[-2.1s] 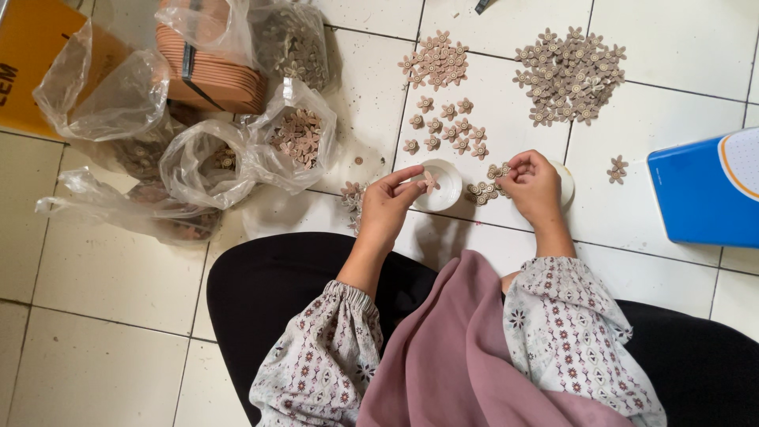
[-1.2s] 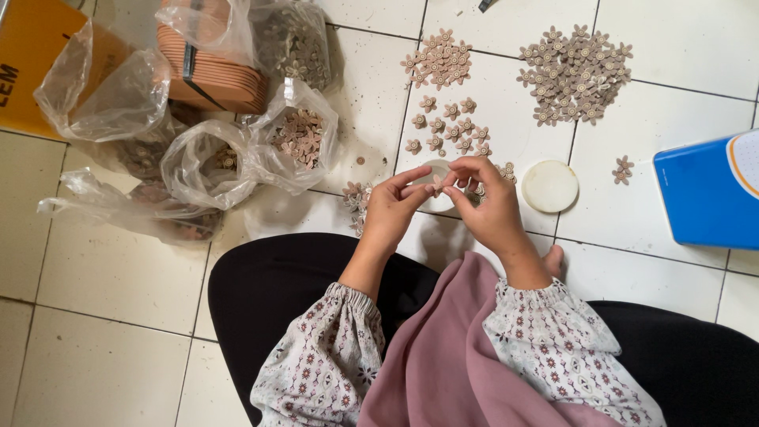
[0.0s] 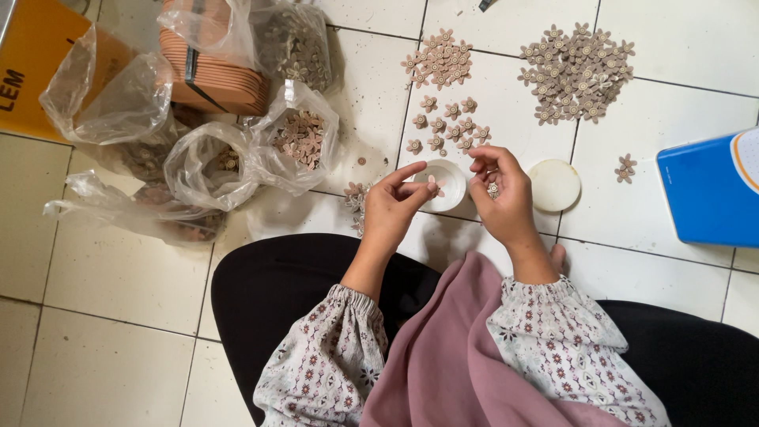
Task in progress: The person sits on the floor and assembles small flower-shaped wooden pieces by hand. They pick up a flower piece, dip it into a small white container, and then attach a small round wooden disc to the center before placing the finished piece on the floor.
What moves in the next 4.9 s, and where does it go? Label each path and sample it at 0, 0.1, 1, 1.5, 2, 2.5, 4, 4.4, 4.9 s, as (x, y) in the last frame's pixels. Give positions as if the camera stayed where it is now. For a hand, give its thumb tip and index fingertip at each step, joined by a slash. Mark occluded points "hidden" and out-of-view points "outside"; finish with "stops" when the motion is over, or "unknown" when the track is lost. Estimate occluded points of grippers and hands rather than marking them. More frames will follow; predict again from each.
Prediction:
pink-beige flower-shaped wooden piece: (435, 187) (435, 188) (433, 187) (432, 180) (440, 192) (493, 112) stops
left hand: (433, 185)/(425, 164) (433, 185)/(424, 164) (435, 188)/(416, 156) (417, 173)/(403, 146) (436, 192)/(411, 152) (402, 173)/(403, 171) (372, 192)/(370, 189) (369, 186)/(368, 182) (381, 191)/(376, 191)
right hand: (473, 179)/(471, 154) (472, 179)/(470, 155) (471, 180)/(466, 157) (468, 183)/(462, 160) (448, 186)/(451, 166) (507, 161)/(518, 140) (486, 174)/(488, 153) (500, 171)/(502, 151) (495, 173)/(497, 153)

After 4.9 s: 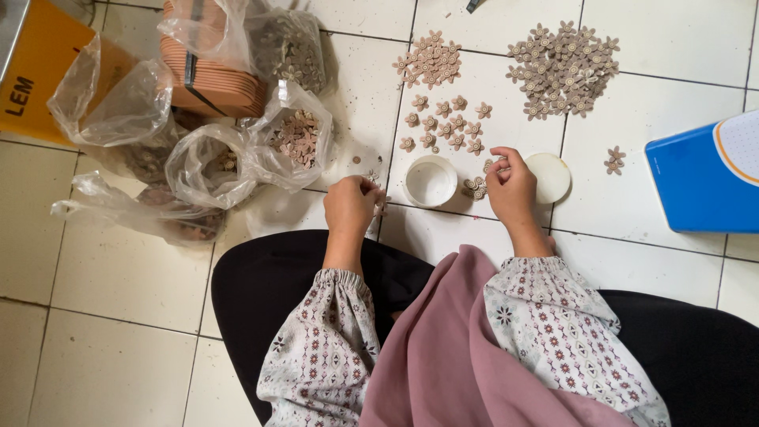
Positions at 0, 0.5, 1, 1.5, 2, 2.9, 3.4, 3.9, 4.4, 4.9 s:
pink-beige flower-shaped wooden piece: hidden hidden hidden hidden (396, 173) (396, 161) (406, 164) (421, 171) (420, 171) (432, 176)
left hand: (379, 192)/(374, 191) (369, 178)/(367, 182) (369, 182)/(368, 183) (364, 180)/(361, 180) (392, 176)/(393, 168) (387, 165)/(390, 155) (396, 168)/(400, 159) (412, 172)/(409, 158) (413, 170)/(404, 156) (425, 180)/(418, 160)
right hand: (491, 171)/(493, 152) (493, 173)/(492, 154) (490, 171)/(490, 154) (487, 169)/(487, 152) (465, 198)/(436, 185) (494, 190)/(457, 171) (473, 198)/(440, 177) (494, 188)/(468, 161) (480, 193)/(452, 169) (464, 194)/(437, 172)

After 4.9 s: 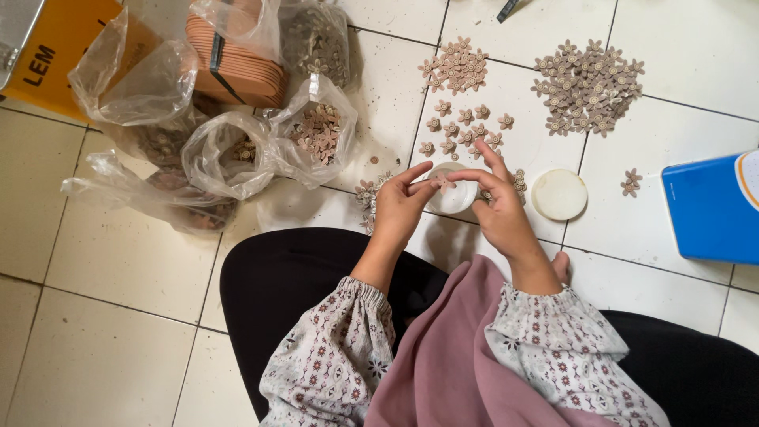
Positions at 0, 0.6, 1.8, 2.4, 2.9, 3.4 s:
right hand: (475, 202)/(450, 179) (478, 207)/(442, 178) (476, 200)/(438, 182) (502, 194)/(500, 168) (503, 182)/(502, 161) (490, 180)/(500, 153)

